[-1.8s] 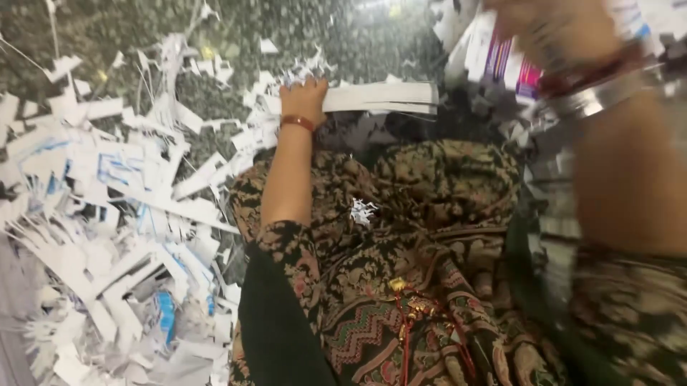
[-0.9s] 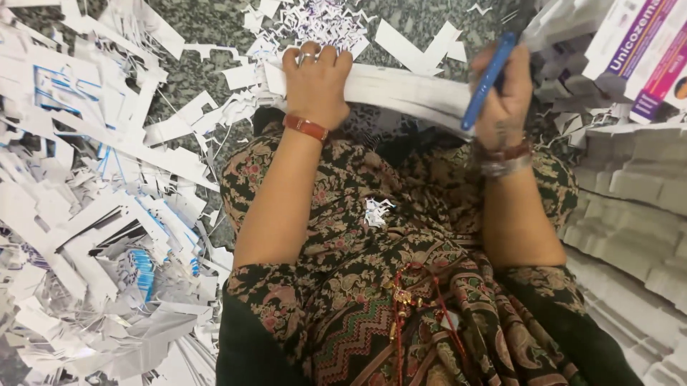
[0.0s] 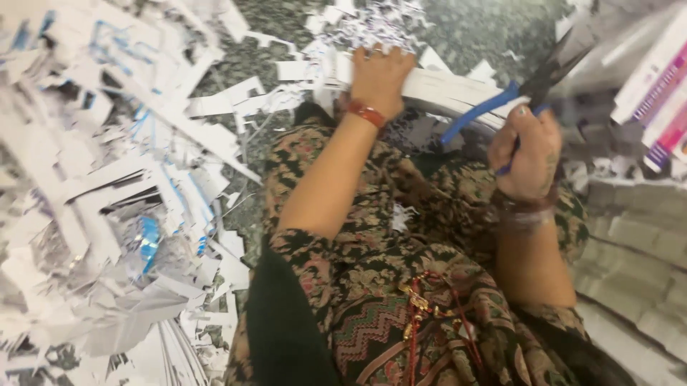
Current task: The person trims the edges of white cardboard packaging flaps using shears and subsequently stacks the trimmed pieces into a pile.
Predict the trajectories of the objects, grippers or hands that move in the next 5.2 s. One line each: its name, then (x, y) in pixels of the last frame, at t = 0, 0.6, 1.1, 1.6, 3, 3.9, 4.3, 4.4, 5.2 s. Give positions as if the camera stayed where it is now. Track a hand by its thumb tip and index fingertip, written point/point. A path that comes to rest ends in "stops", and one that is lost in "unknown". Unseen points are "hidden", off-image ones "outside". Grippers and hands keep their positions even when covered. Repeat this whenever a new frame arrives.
stack of white cardboard carton blanks: (424, 88) (422, 94) (397, 97) (415, 59) (431, 92) (436, 101) (434, 106) (435, 104) (441, 105)
blue-handled shears: (526, 92) (460, 62) (457, 102) (475, 88) (460, 93) (474, 142) (457, 137) (453, 142) (479, 133)
heap of white and blue cardboard offcuts: (123, 70) (123, 70) (123, 70) hidden outside stops
left hand: (394, 93)/(409, 62) (395, 93)/(410, 68) (348, 58)/(333, 31) unknown
right hand: (523, 119)/(517, 138) (445, 86)/(460, 74) (431, 133)/(449, 113) (447, 115)/(469, 92) (431, 117)/(453, 100) (474, 174)/(477, 145) (468, 167)/(465, 149) (464, 171)/(464, 159) (480, 170)/(473, 138)

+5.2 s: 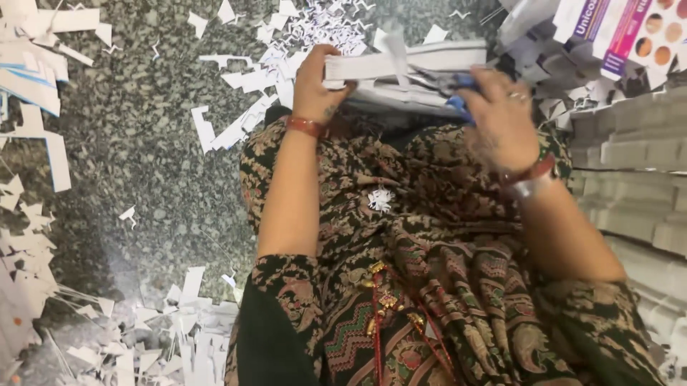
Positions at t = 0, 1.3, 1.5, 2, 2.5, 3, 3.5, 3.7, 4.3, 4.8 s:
stack of white cardboard carton blanks: (406, 73) (409, 88) (408, 89) (419, 97) (420, 77) (415, 90) (420, 106) (421, 90) (415, 89) (422, 104)
blue-handled shears: (453, 90) (462, 94) (455, 97) (437, 137) (446, 200) (457, 94) (438, 140) (436, 263) (461, 93) (441, 139)
left hand: (355, 82)/(338, 56) (360, 92)/(349, 59) (361, 93)/(351, 60) (369, 103)/(366, 69) (368, 84)/(356, 50) (367, 93)/(359, 60) (376, 106)/(376, 70) (374, 86)/(366, 54) (373, 97)/(368, 60) (377, 104)/(375, 69)
right hand: (465, 128)/(448, 97) (474, 126)/(465, 98) (471, 125)/(463, 103) (457, 163)/(451, 166) (467, 230)/(452, 222) (482, 121)/(470, 104) (460, 176)/(452, 176) (458, 245)/(448, 245) (481, 122)/(473, 102) (461, 171)/(454, 166)

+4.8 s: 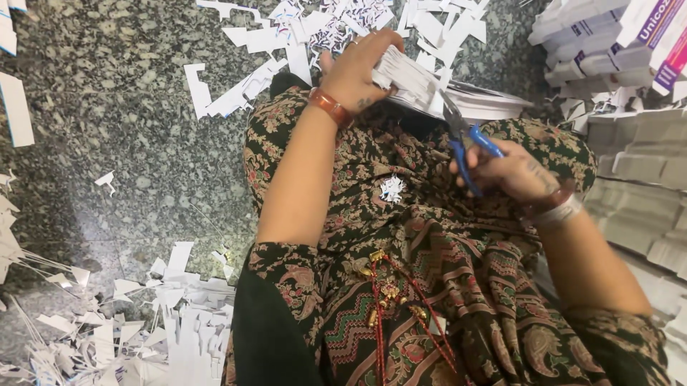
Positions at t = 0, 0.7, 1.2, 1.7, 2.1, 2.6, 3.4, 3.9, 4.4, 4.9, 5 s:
stack of white cardboard carton blanks: (445, 94) (447, 75) (444, 78) (433, 83) (452, 96) (437, 85) (462, 91) (437, 64) (403, 52) (415, 46) (406, 38)
blue-handled shears: (462, 134) (582, 89) (466, 97) (433, 98) (445, 160) (469, 88) (456, 132) (499, 153) (440, 24) (422, 14) (420, 6)
left hand: (396, 91)/(398, 52) (394, 94)/(389, 36) (386, 99)/(391, 47) (380, 92)/(390, 48) (390, 105)/(419, 72) (386, 89)/(391, 52) (399, 113)/(424, 72) (382, 67)/(389, 27) (337, 67)/(329, 18) (350, 53)/outside (374, 56)/outside
right hand: (481, 169)/(473, 163) (512, 127)/(524, 123) (473, 136)/(465, 101) (463, 134)/(456, 108) (469, 200)/(452, 188) (484, 143)/(471, 96) (470, 175)/(460, 160) (508, 205)/(473, 154) (431, 78)/(454, 22) (421, 67)/(430, 16) (420, 63)/(428, 10)

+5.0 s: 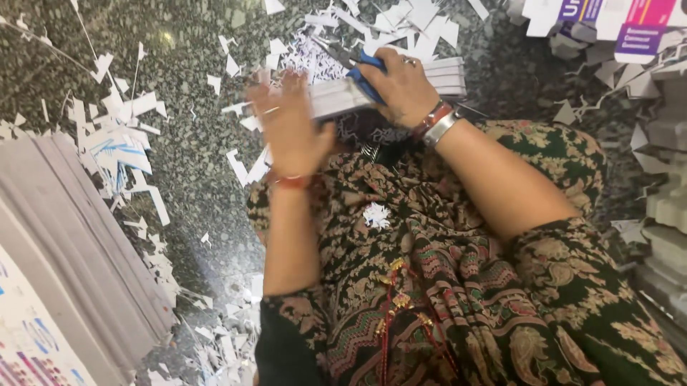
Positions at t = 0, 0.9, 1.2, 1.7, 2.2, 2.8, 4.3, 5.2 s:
stack of white cardboard carton blanks: (354, 94) (312, 92) (312, 88) (310, 91) (300, 100) (300, 101) (312, 102) (318, 110)
blue-handled shears: (356, 66) (452, 32) (425, 47) (421, 50) (412, 58) (379, 98) (382, 96) (366, 154)
left hand: (327, 121)/(295, 74) (295, 109)/(276, 90) (320, 109)/(292, 85) (315, 107)/(293, 84) (309, 115)/(288, 84) (302, 105)/(291, 81) (311, 96)/(310, 83) (323, 100)/(323, 87)
right hand: (377, 108)/(362, 69) (426, 55)/(438, 37) (420, 81)/(420, 68) (412, 92)/(418, 74) (419, 92)/(415, 79) (413, 109)/(387, 100) (413, 130)/(391, 102) (389, 178)/(376, 172)

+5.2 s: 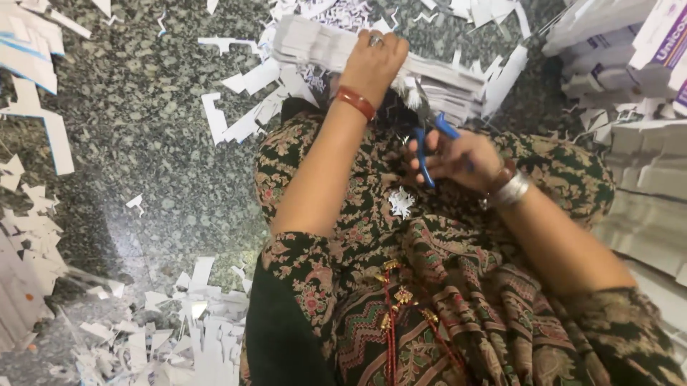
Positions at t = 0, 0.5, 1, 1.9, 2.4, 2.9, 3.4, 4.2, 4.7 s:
stack of white cardboard carton blanks: (378, 64) (368, 54) (370, 56) (376, 58) (377, 64) (374, 59) (378, 58) (367, 41) (348, 49)
blue-handled shears: (429, 127) (599, 68) (471, 62) (431, 105) (433, 120) (423, 179) (476, 63) (498, 24) (436, 15)
left hand: (388, 55)/(395, 41) (363, 53)/(375, 28) (367, 62)/(377, 32) (380, 54)/(391, 39) (386, 60)/(397, 48) (376, 55)/(387, 34) (379, 60)/(393, 36) (359, 61)/(360, 19) (379, 55)/(387, 19)
right hand: (445, 158)/(433, 148) (516, 130)/(538, 79) (491, 107)/(473, 69) (448, 129)/(444, 129) (441, 160)/(435, 152) (446, 194)/(436, 183) (497, 95)/(485, 65) (475, 53)/(490, 28) (420, 53)/(439, 25)

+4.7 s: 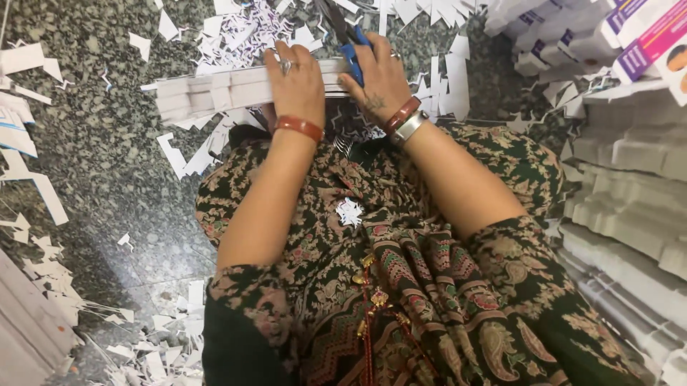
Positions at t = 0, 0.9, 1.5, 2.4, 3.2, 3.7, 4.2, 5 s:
stack of white cardboard carton blanks: (274, 86) (267, 82) (270, 84) (272, 83) (270, 86) (271, 88) (261, 80) (259, 76)
blue-handled shears: (348, 39) (411, 42) (397, 45) (361, 91) (350, 140) (350, 144) (342, 200) (422, 81)
left hand: (307, 84)/(305, 49) (288, 68)/(284, 53) (290, 67)/(286, 56) (294, 62)/(292, 57) (295, 65)/(291, 57) (297, 67)/(291, 57) (282, 52)/(281, 45) (281, 54)/(281, 38)
right hand: (342, 76)/(355, 46) (390, 83)/(385, 72) (406, 80)/(389, 54) (383, 118)/(370, 97) (368, 169)/(362, 167) (369, 178)/(363, 166) (364, 210)/(354, 199) (407, 124)/(405, 76)

